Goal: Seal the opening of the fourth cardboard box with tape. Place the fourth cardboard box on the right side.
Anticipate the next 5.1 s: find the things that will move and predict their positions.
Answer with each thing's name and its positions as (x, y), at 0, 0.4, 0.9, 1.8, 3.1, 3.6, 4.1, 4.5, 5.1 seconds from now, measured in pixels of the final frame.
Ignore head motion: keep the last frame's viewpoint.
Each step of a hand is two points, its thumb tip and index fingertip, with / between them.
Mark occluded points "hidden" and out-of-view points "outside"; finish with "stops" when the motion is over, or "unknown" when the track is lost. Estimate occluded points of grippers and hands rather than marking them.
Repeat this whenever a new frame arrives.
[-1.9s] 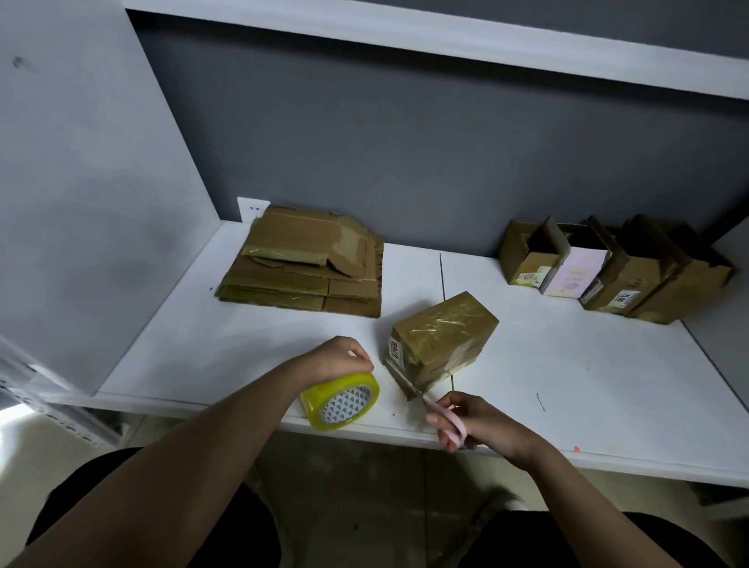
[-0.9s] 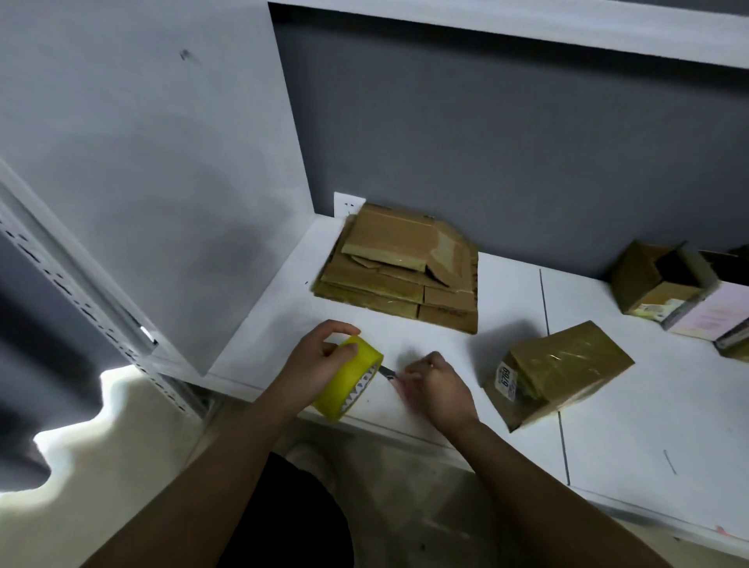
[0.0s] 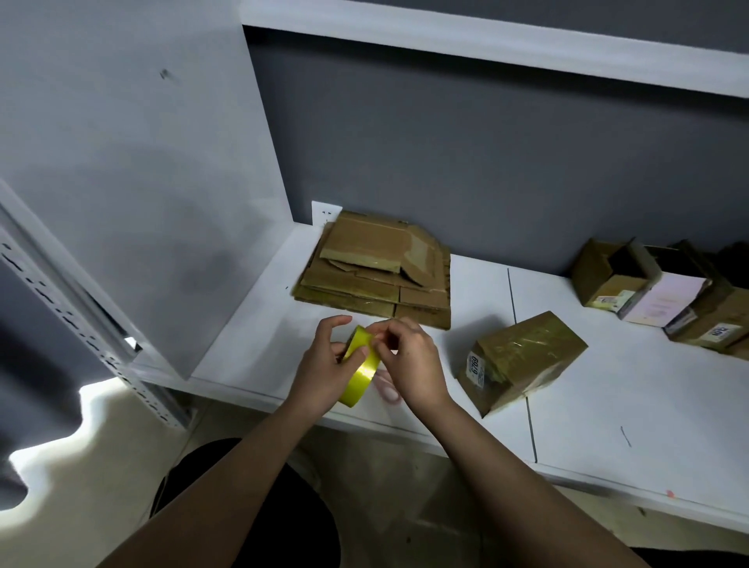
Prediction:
yellow tape roll: (359, 367) (355, 356) (290, 348) (284, 356) stops
small cardboard box with 6769 sticker: (522, 361) (522, 361) (522, 361) (518, 355) (499, 375) (495, 375) (504, 379) (509, 367) (501, 357)
left hand: (367, 344)/(352, 313) (361, 342)/(345, 310) (321, 356)/(309, 327) (519, 403)/(470, 353) (520, 418)/(500, 337) (522, 418)/(499, 337) (535, 431)/(509, 336) (520, 420)/(500, 323) (469, 334)/(445, 324)
right hand: (376, 338)/(368, 329) (367, 328)/(365, 328) (371, 343)/(363, 338) (545, 358)/(535, 346) (522, 355)/(526, 326) (511, 370)/(535, 321) (578, 342)/(542, 323) (601, 350)/(573, 352) (593, 361)/(612, 335)

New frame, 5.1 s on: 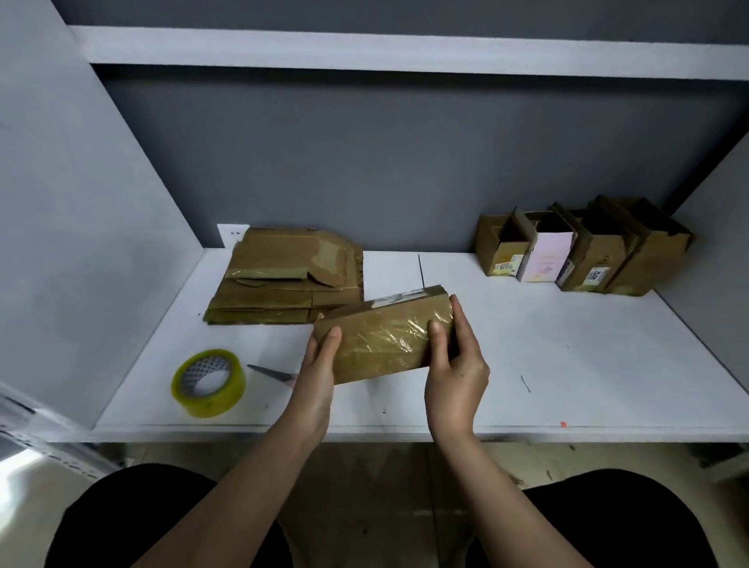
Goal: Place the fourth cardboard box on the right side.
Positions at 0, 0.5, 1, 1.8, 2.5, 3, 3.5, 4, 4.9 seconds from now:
small cardboard box with 6769 sticker: (384, 336) (383, 333) (376, 312) (403, 363) (403, 361) (429, 326) (471, 254) (470, 246) (473, 252)
left hand: (336, 322)/(327, 317) (323, 339)/(330, 335) (328, 346)/(319, 312) (376, 373)/(366, 337) (401, 358)/(382, 331) (422, 345)/(428, 326) (467, 256)/(468, 244) (466, 251)/(469, 238) (401, 198)/(396, 198)
right hand: (438, 322)/(454, 296) (427, 320)/(433, 293) (424, 329)/(441, 306) (423, 395)/(447, 352) (439, 370)/(433, 341) (452, 343)/(444, 324) (489, 266)/(488, 253) (490, 261)/(495, 246) (465, 202)/(465, 200)

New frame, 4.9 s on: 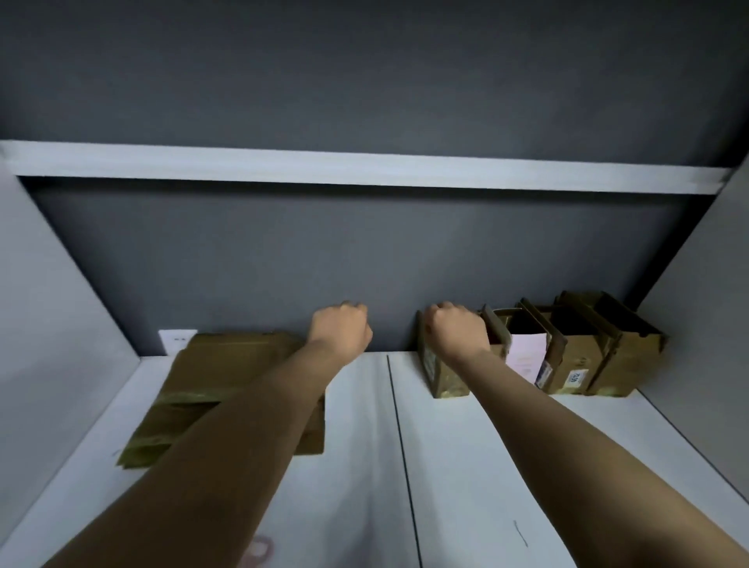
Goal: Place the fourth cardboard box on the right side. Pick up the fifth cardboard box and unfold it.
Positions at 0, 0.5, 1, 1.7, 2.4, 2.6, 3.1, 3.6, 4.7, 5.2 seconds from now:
cardboard box with white shipping label: (228, 365) (228, 365) (231, 368) (328, 445) (381, 502) (380, 518) (370, 539) (367, 540) (366, 534) (366, 545)
left hand: (359, 315)/(355, 313) (188, 358)/(181, 362) (184, 378)/(171, 390) (253, 467)/(259, 440) (322, 495)/(295, 467) (323, 505)/(303, 466) (311, 508)/(298, 477) (303, 516)/(310, 485) (312, 517)/(282, 443) (311, 511)/(319, 490)
right hand: (431, 318)/(431, 313) (310, 358)/(307, 348) (272, 388)/(289, 383) (407, 460)/(400, 439) (465, 501)/(447, 494) (458, 501)/(455, 474) (433, 496)/(441, 455) (422, 497)/(445, 483) (412, 519)/(436, 437) (416, 505)/(409, 497)

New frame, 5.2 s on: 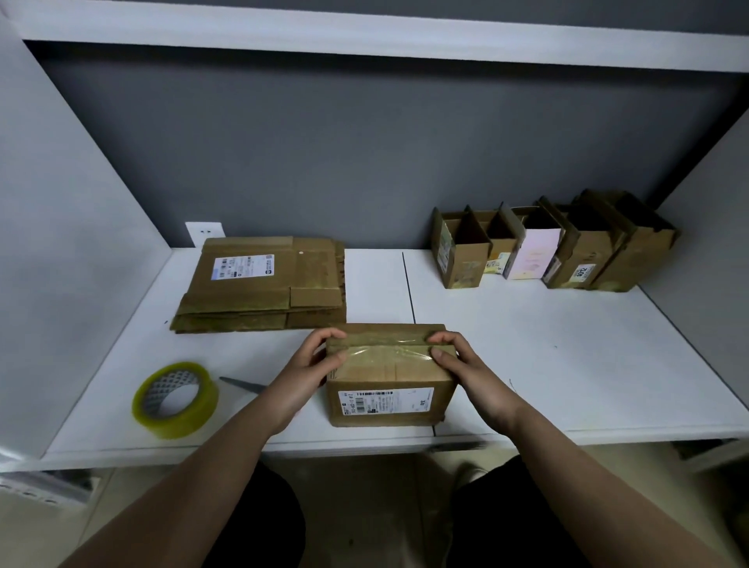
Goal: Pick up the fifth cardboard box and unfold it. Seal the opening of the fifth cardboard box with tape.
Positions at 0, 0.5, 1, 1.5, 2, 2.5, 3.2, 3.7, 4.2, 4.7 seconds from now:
yellow tape roll: (176, 399) (176, 399) (176, 399) (183, 396) (184, 386) (258, 339) (357, 325) (354, 330) (352, 323) (348, 318)
left hand: (345, 348)/(350, 334) (342, 351)/(350, 344) (331, 339)/(341, 328) (170, 408)/(172, 363) (184, 394)/(182, 354) (246, 364)/(235, 312) (346, 336)/(361, 293) (344, 334)/(360, 295) (369, 357)/(345, 298) (370, 350)/(346, 284)
right hand: (431, 349)/(426, 344) (426, 349)/(425, 351) (403, 339)/(406, 319) (232, 351)/(228, 337) (225, 371)/(227, 354) (275, 330)/(269, 308) (392, 300)/(396, 304) (392, 311)/(396, 318) (389, 307)/(396, 301) (384, 294)/(387, 306)

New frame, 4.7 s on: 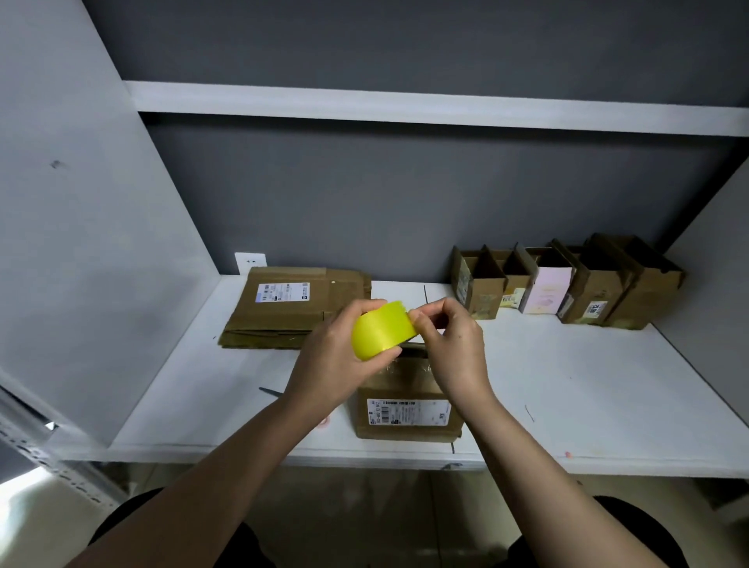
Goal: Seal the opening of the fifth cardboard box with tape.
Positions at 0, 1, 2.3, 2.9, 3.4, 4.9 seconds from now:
yellow tape roll: (382, 330) (358, 354) (343, 353) (330, 352) (362, 329) (387, 333)
cardboard box with white shipping label: (407, 395) (407, 395) (407, 395) (407, 395) (412, 386) (416, 382)
left hand: (402, 351)/(384, 298) (364, 339)/(347, 305) (374, 371)/(360, 317) (359, 318)/(342, 316) (361, 302)/(348, 291) (400, 316)/(385, 294)
right hand: (413, 309)/(415, 318) (431, 313)/(433, 314) (496, 301)/(491, 304) (496, 318)/(499, 327) (462, 332)/(460, 333) (480, 361)/(478, 366)

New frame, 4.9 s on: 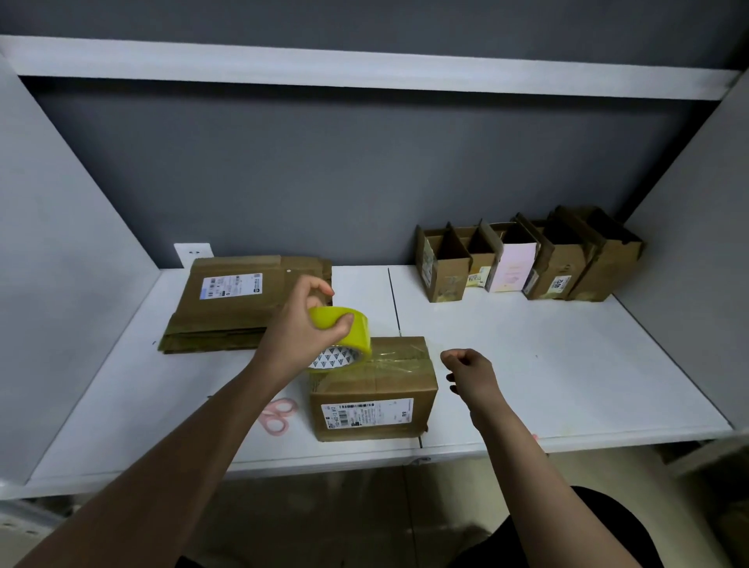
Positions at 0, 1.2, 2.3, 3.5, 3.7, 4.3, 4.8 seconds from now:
yellow tape roll: (336, 337) (337, 338) (321, 334) (284, 355) (280, 360) (274, 373) (284, 375)
cardboard box with white shipping label: (372, 389) (368, 392) (364, 389) (361, 381) (361, 380) (359, 379) (363, 375)
left hand: (352, 315)/(334, 291) (351, 315)/(331, 295) (344, 348)/(341, 315) (311, 358)/(317, 326) (310, 366)/(318, 335) (297, 380)/(302, 350) (306, 387)/(305, 355)
right hand: (445, 353)/(443, 358) (393, 386)/(425, 339) (383, 394)/(406, 360) (349, 388)/(371, 354) (349, 389)/(370, 353) (345, 393)/(355, 340) (307, 393)/(319, 335)

